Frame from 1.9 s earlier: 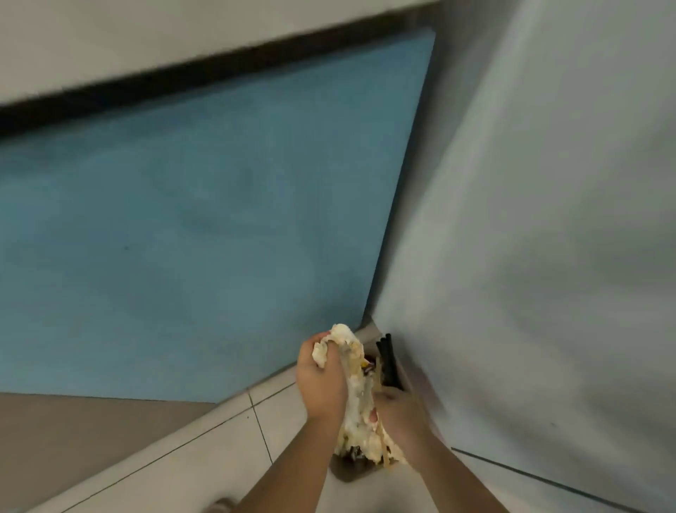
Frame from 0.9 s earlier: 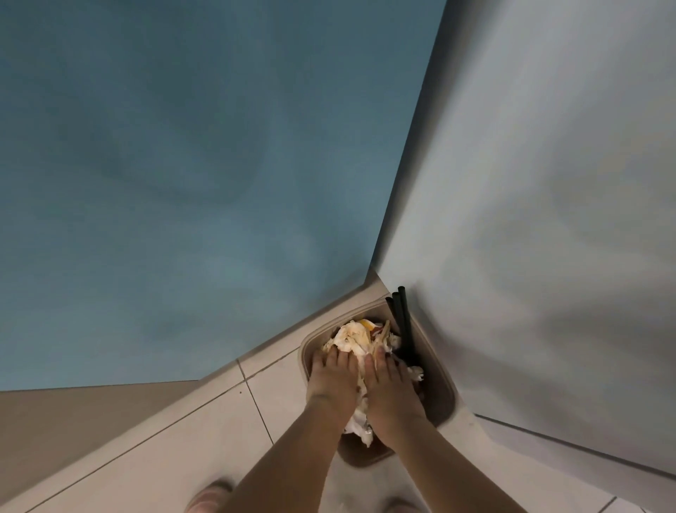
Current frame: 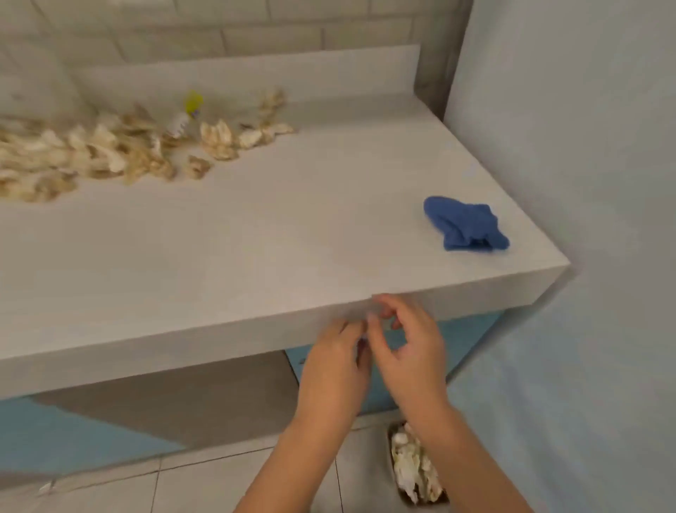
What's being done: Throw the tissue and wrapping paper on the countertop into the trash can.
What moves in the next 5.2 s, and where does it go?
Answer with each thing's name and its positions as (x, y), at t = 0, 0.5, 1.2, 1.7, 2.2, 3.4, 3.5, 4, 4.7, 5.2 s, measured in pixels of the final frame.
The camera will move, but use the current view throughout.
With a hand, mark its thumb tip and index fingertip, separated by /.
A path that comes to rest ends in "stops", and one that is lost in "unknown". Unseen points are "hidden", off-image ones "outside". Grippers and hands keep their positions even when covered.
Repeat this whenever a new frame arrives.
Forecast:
clear yellow-labelled wrapper with tissues: (188, 116) (188, 116) (188, 116) (188, 116) (193, 115) (217, 117) (207, 86) (204, 129) (155, 75) (211, 148)
wad of stained tissues: (254, 135) (254, 135) (249, 134) (263, 122) (257, 104) (261, 115) (261, 117) (257, 111) (228, 126) (265, 137)
left hand: (366, 341)/(373, 336) (169, 168)/(178, 162) (221, 140)/(220, 114) (210, 123)/(222, 120) (195, 113)/(188, 105) (222, 115)/(230, 105) (209, 82)/(214, 68) (208, 120)/(210, 113) (155, 64)/(167, 48) (217, 181)/(216, 157)
right hand: (372, 315)/(371, 298) (210, 145)/(241, 119) (240, 144)/(246, 138) (265, 127)/(263, 125) (253, 112)/(257, 98) (262, 117)/(259, 106) (264, 118)/(262, 112) (264, 116)/(262, 110) (207, 119)/(226, 136) (262, 141)/(260, 140)

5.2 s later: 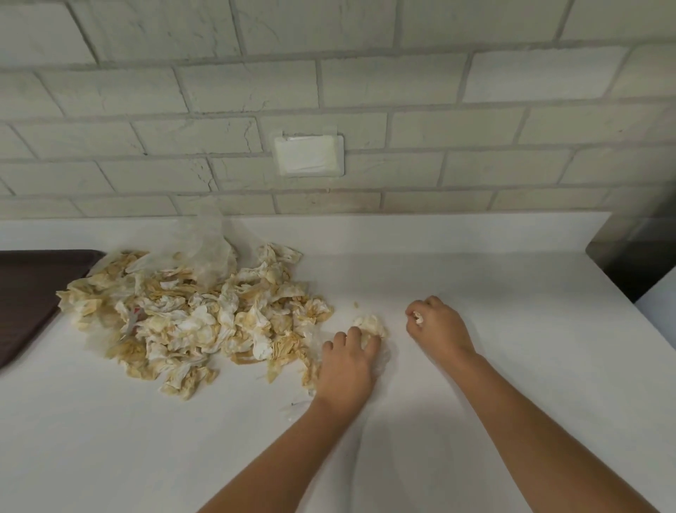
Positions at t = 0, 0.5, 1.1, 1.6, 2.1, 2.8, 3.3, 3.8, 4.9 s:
clear yellow-labelled wrapper with tissues: (364, 338) (336, 324) (415, 340) outside outside outside outside outside hidden
wad of stained tissues: (419, 318) (376, 333) (500, 460) outside outside outside outside outside hidden
left hand: (365, 379)/(369, 352) (344, 306)/(349, 292) (426, 311)/(416, 304) outside outside outside outside outside outside
right hand: (414, 323)/(410, 318) (368, 337)/(353, 323) (485, 427)/(479, 410) outside outside outside outside outside outside

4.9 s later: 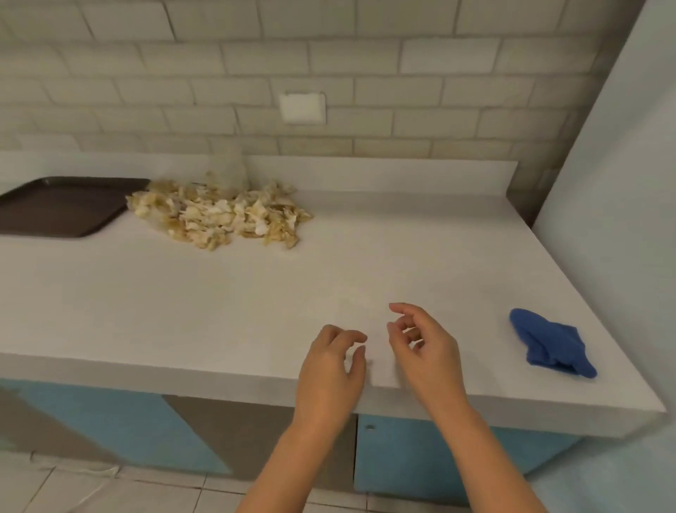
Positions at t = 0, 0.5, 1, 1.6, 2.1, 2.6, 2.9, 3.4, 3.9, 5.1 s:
clump of crumpled tissues: (259, 217) (259, 217) (242, 209) (262, 195) (278, 206) (252, 157) (254, 172) (286, 222) (279, 211) (248, 258)
bunch of yellow-stained tissues: (287, 224) (287, 224) (278, 215) (292, 209) (293, 212) (302, 217) (311, 199) (313, 215) (327, 210) (282, 251)
left hand: (362, 346)/(369, 334) (262, 261)/(268, 259) (242, 213)/(243, 200) (258, 192)/(273, 179) (286, 213)/(288, 191) (261, 155)/(257, 140) (266, 170)/(259, 159) (294, 229)/(292, 217) (280, 216)/(281, 203) (246, 272)/(247, 253)
right hand: (390, 327)/(386, 311) (296, 248)/(296, 240) (258, 237)/(272, 230) (295, 212)/(297, 199) (279, 212)/(295, 213) (296, 217)/(303, 215) (302, 195)/(316, 188) (309, 218)/(317, 221) (322, 211)/(326, 204) (279, 252)/(290, 251)

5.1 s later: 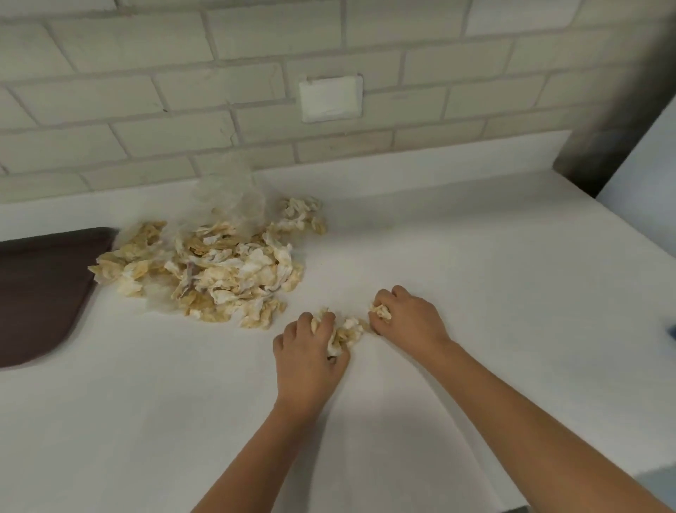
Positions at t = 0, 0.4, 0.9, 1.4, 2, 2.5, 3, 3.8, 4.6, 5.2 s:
clump of crumpled tissues: (338, 333) (392, 343) outside outside outside outside outside outside hidden hidden
bunch of yellow-stained tissues: (380, 313) (588, 397) outside outside outside outside outside outside hidden hidden
left hand: (339, 352)/(328, 324) (383, 342)/(382, 325) outside outside outside/(577, 506) outside outside outside (381, 374)/(381, 360) (274, 258)/(242, 243)
right hand: (371, 311)/(377, 304) (550, 342)/(538, 346) outside outside outside outside outside outside (428, 350)/(422, 314) (307, 243)/(316, 214)

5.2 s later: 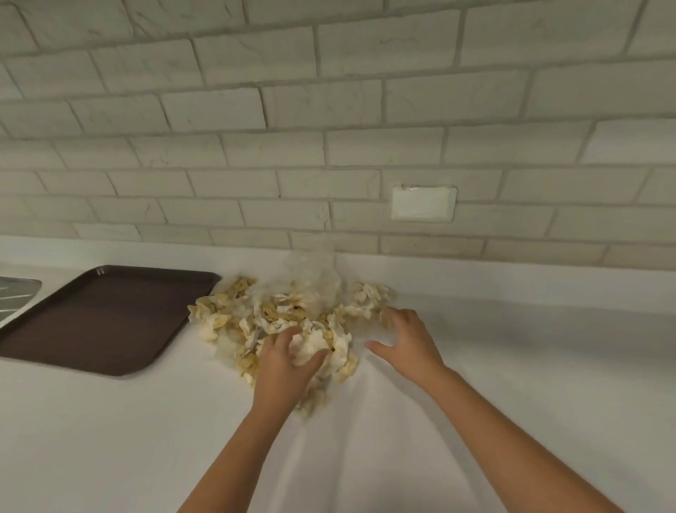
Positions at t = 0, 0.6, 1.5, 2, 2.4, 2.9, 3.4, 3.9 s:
clear plastic wrap with wooden sticks: (314, 275) (325, 281) (302, 237) (338, 250) (349, 240) (272, 143) (288, 250) (278, 280)
black plastic spoon with tissue wad: (370, 297) (362, 300) (403, 290) (406, 315) (395, 323) (392, 328) (396, 314) (349, 308)
left hand: (326, 349)/(303, 325) (322, 295)/(318, 278) (307, 240)/(305, 246) (350, 265)/(341, 259) (345, 243)/(346, 223) (282, 136)/(286, 135) (294, 255)/(285, 258) (284, 293)/(293, 282)
right hand: (365, 340)/(382, 310) (341, 317)/(359, 280) (390, 286)/(392, 296) (395, 314)/(395, 309) (390, 325)/(387, 307) (376, 329)/(384, 324) (378, 307)/(377, 307) (339, 315)/(352, 317)

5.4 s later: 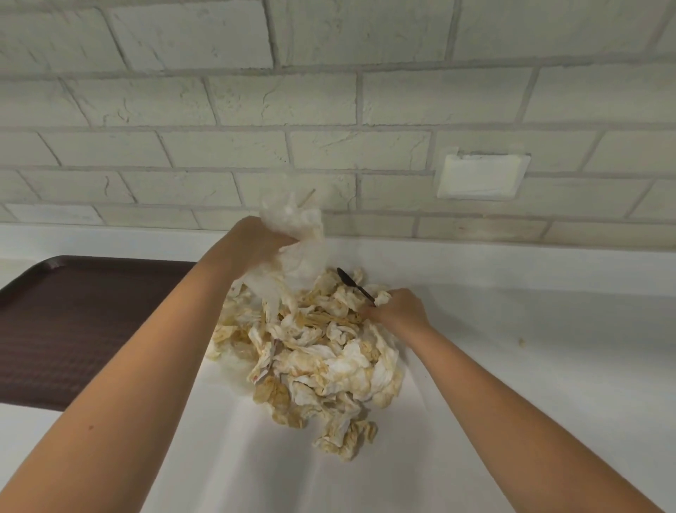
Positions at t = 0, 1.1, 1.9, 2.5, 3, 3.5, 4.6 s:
clear plastic wrap with wooden sticks: (289, 241) (335, 267) (506, 345) hidden outside outside outside
black plastic spoon with tissue wad: (372, 296) (401, 268) outside hidden outside outside outside
left hand: (305, 231)/(290, 239) (329, 274)/(332, 270) (574, 368)/(560, 377) unknown
right hand: (355, 306)/(376, 313) (381, 279)/(384, 261) (643, 484)/(624, 459) unknown

